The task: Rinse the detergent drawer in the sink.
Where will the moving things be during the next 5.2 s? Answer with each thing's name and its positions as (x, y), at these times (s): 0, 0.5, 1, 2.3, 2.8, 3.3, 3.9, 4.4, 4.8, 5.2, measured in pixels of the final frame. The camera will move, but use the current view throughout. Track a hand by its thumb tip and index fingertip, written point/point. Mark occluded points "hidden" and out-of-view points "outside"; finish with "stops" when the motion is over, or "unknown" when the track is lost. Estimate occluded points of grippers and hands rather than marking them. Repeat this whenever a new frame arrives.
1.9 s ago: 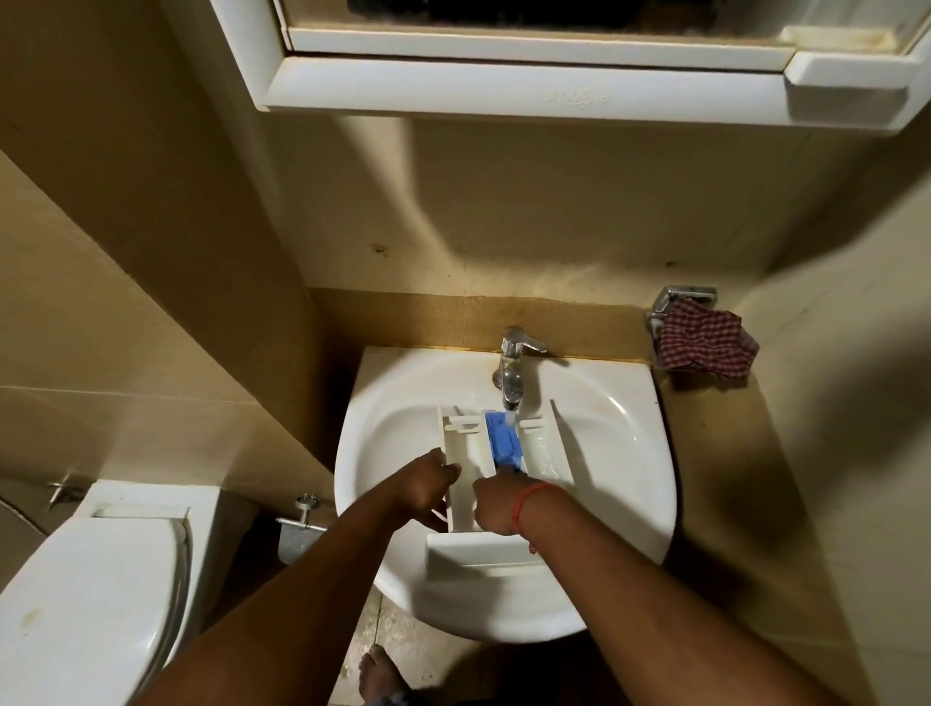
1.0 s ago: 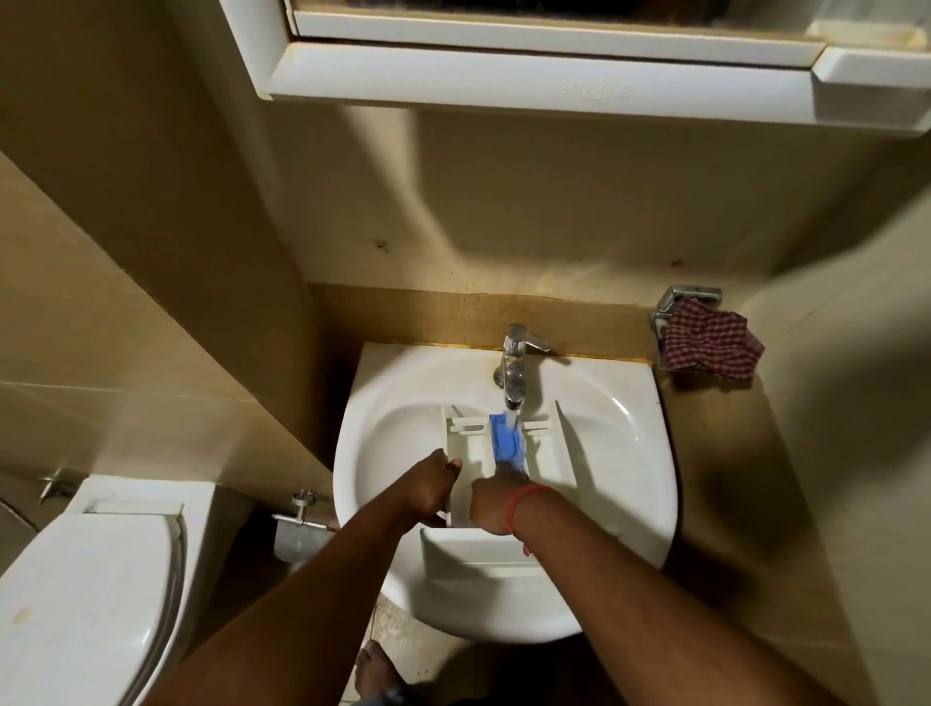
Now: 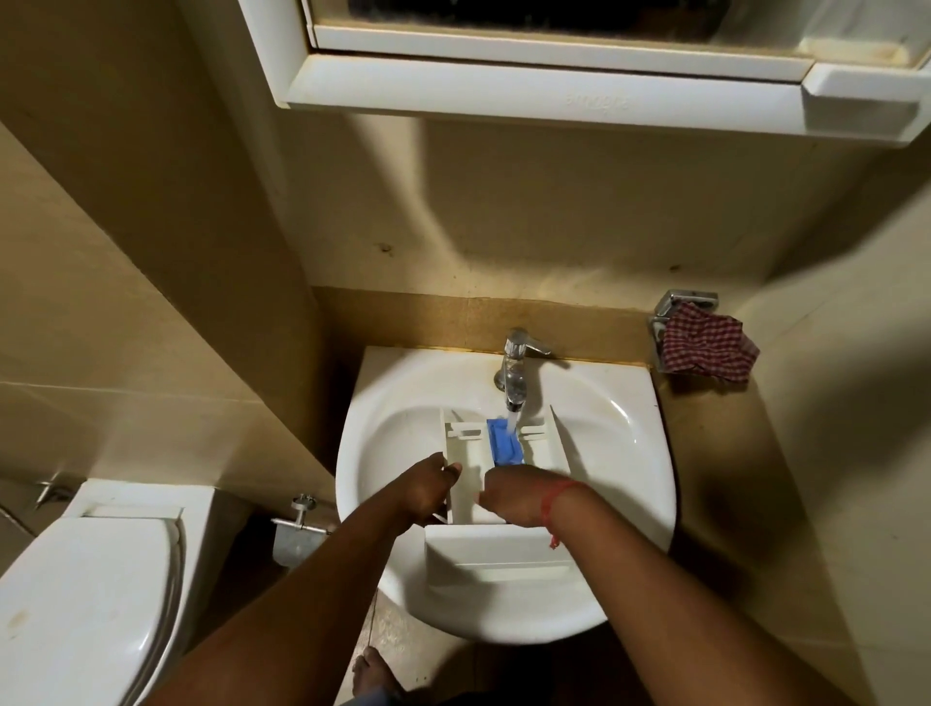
white detergent drawer: (503, 485) (508, 523) (513, 477) (510, 491) (503, 488) stops
left hand: (461, 460)/(462, 474) (458, 469)/(462, 478) (421, 447)/(437, 464) (434, 478)/(454, 466) (424, 478)/(458, 461) (420, 472)/(446, 465) (424, 466)/(451, 455) (418, 468)/(444, 461) (424, 460)/(449, 455) (422, 461)/(449, 454)
right hand: (482, 497)/(498, 513) (520, 488)/(516, 478) (589, 449)/(569, 445) (517, 428)/(510, 421) (527, 452)/(513, 429) (535, 435)/(516, 427) (489, 465)/(476, 444) (504, 421)/(499, 416) (530, 438)/(522, 427) (533, 448)/(515, 424)

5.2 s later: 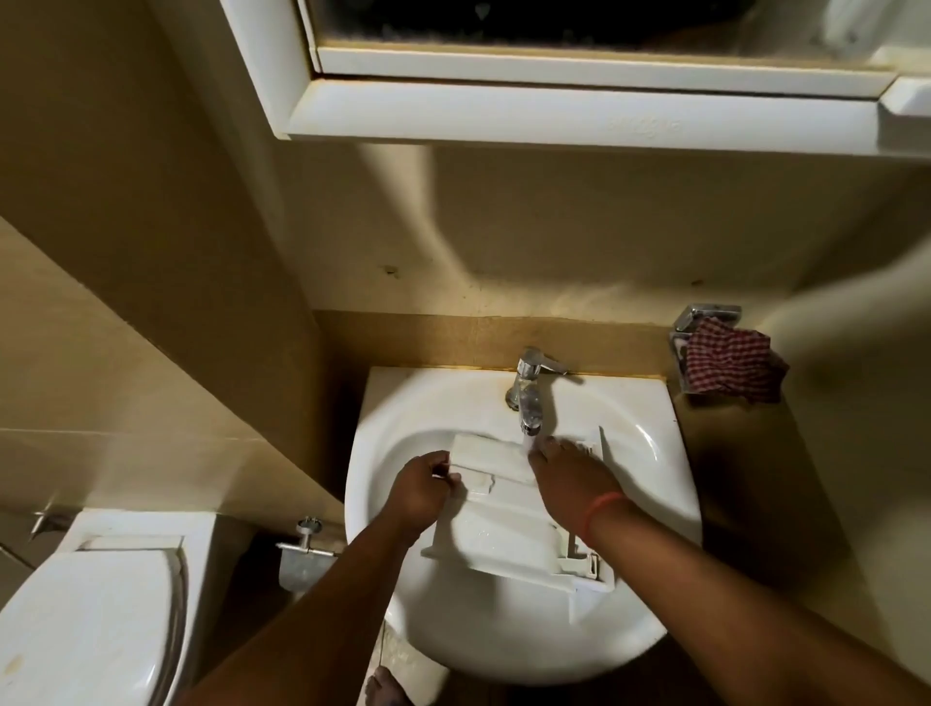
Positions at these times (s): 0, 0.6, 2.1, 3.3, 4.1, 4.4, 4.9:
white detergent drawer: (521, 509) (529, 518) (499, 492) (525, 519) (526, 512) stops
left hand: (436, 491)/(464, 482) (462, 481)/(476, 461) (373, 455)/(357, 457) (443, 472)/(445, 488) (464, 463)/(462, 472) (458, 468)/(460, 468) (457, 470)/(459, 470)
right hand: (552, 473)/(531, 445) (615, 512)/(610, 519) (575, 514)/(596, 508) (580, 567)/(572, 545) (502, 456)/(485, 444) (553, 482)/(561, 463) (520, 489)/(527, 474)

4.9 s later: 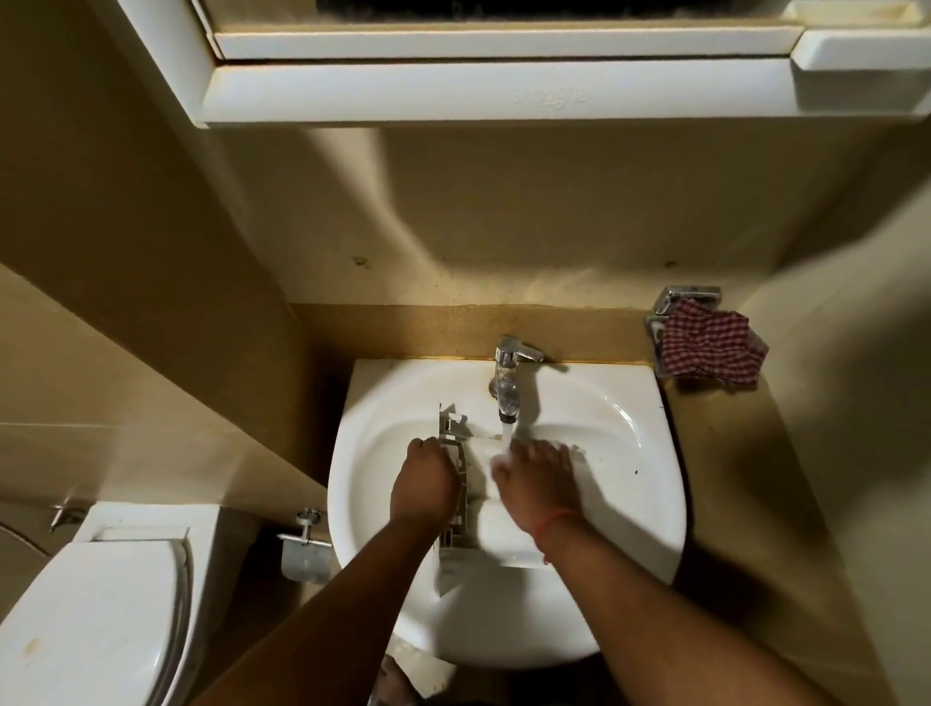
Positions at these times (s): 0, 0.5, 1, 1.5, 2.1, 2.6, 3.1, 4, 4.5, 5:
white detergent drawer: (509, 502) (509, 504) (504, 506) (510, 494) (537, 511) (497, 488) (450, 488) (445, 495) stops
left hand: (435, 458)/(438, 459) (436, 458)/(437, 455) (437, 452)/(440, 457) (415, 470)/(433, 473) (479, 508)/(492, 501) (419, 493)/(424, 496) (375, 466)/(389, 445) (379, 465)/(424, 485) (523, 515)/(521, 482) (364, 511)/(382, 511)
right hand: (500, 478)/(509, 463) (486, 472)/(487, 450) (503, 426)/(493, 418) (570, 466)/(591, 452) (551, 499)/(592, 436) (500, 485)/(484, 404) (470, 489)/(420, 419) (442, 437)/(468, 419) (468, 470)/(447, 425) (496, 476)/(463, 426)

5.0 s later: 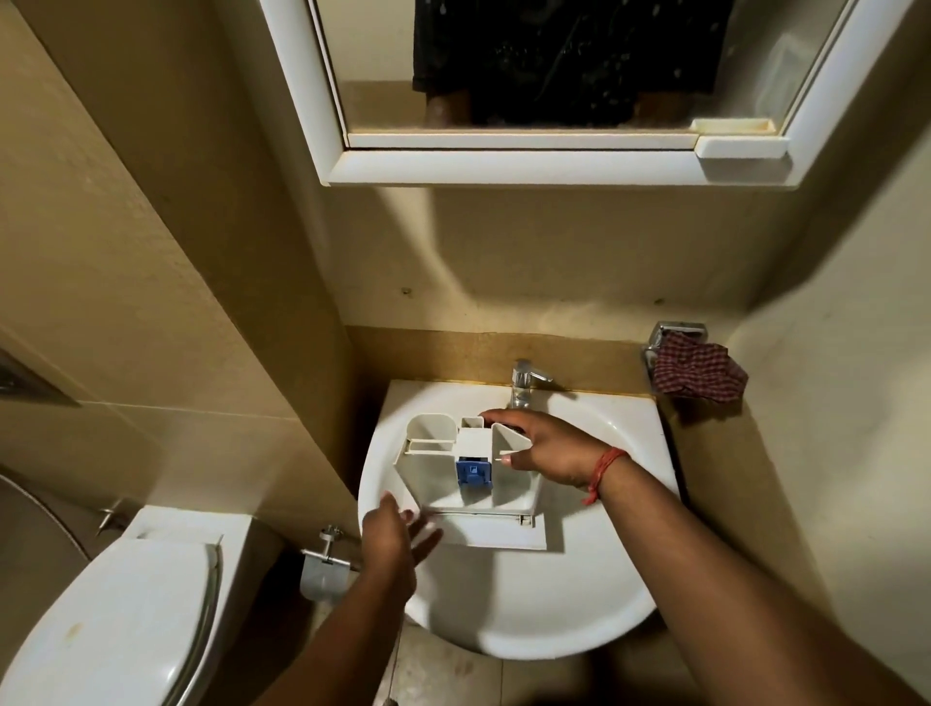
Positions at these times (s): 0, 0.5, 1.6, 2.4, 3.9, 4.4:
white detergent drawer: (468, 477) (489, 478) (483, 487) (542, 491) (529, 479) (528, 468)
left hand: (392, 495)/(406, 500) (439, 443)/(449, 427) (431, 433)/(441, 419) (448, 487)/(442, 475) (435, 410)/(448, 432) (446, 458)/(451, 420)
right hand: (506, 463)/(481, 421) (520, 458)/(497, 426) (577, 456)/(540, 453) (620, 490)/(602, 456) (650, 438)/(591, 433) (599, 451)/(595, 438)

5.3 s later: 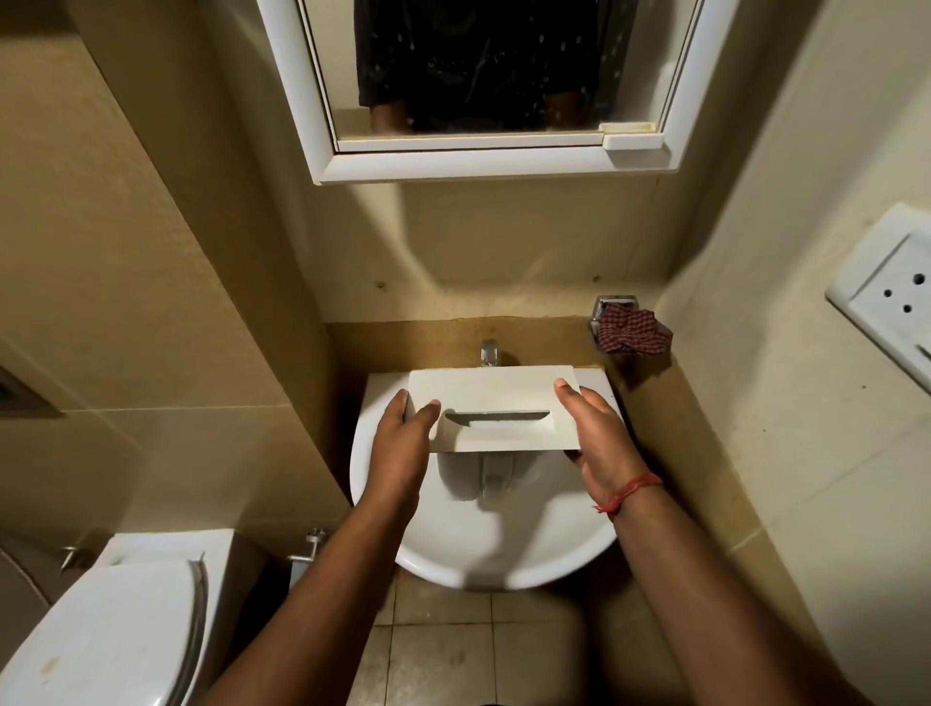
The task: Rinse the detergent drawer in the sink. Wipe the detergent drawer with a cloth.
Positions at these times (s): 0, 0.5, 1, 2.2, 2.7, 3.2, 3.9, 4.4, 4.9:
white detergent drawer: (498, 422) (495, 426) (493, 415) (479, 407) (464, 427) (381, 542) outside hidden hidden
red checkered cloth: (631, 329) (631, 329) (631, 329) (618, 342) (589, 385) (532, 485) outside hidden hidden
left hand: (439, 395)/(419, 383) (433, 404)/(406, 388) (414, 410)/(411, 380) (403, 410)/(395, 380) (384, 430)/(377, 394) (279, 584)/(253, 532) unknown
right hand: (562, 373)/(561, 377) (564, 378)/(564, 377) (558, 373)/(559, 375) (622, 346)/(605, 325) (612, 385)/(600, 351) (557, 474)/(533, 454) outside unknown

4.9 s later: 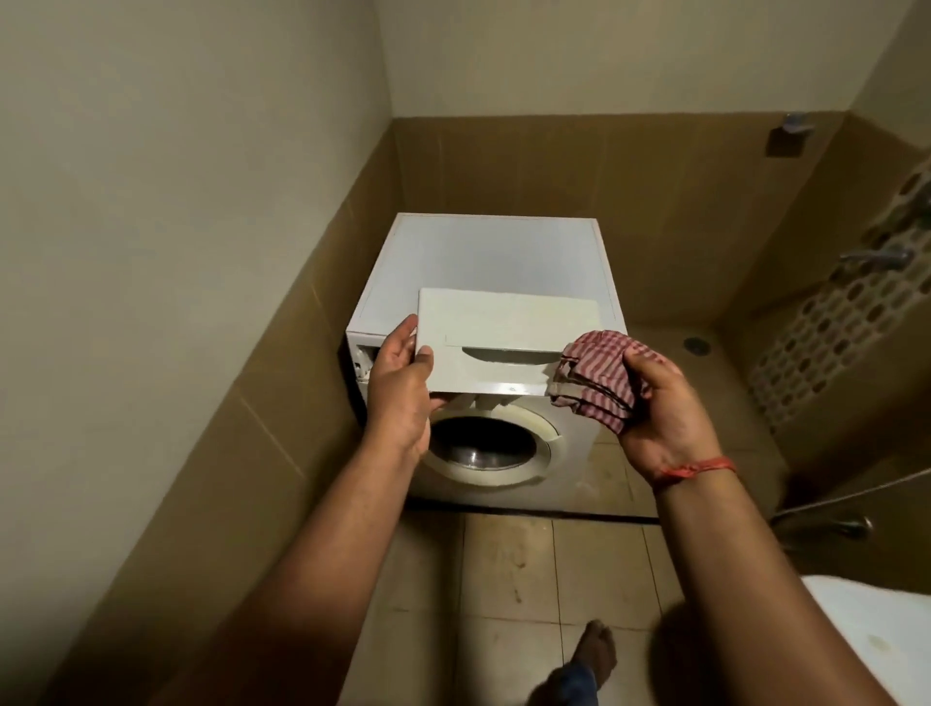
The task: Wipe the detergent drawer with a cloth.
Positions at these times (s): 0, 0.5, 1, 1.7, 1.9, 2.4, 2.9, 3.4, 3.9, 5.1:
white detergent drawer: (505, 346) (537, 225) (500, 228) (494, 233) (502, 231) (491, 235) (491, 234) (503, 233) (503, 229) (497, 229)
red checkered cloth: (601, 378) (625, 218) (560, 212) (531, 158) (493, 181) (516, 183) (521, 181) (494, 188) (484, 195) (533, 190)
left hand: (426, 354)/(418, 316) (479, 227)/(467, 207) (461, 225)/(448, 208) (454, 229)/(455, 220) (452, 224)/(455, 225) (448, 218)/(451, 229) (453, 214)/(453, 222) (454, 213)/(446, 226) stops
right hand: (623, 356)/(616, 347) (629, 212)/(621, 220) (578, 213)/(569, 218) (535, 188)/(528, 168) (488, 226)/(471, 220) (507, 227)/(490, 211) (513, 226)/(497, 209) (496, 236)/(472, 218) (484, 243)/(457, 235) (547, 236)/(522, 216)

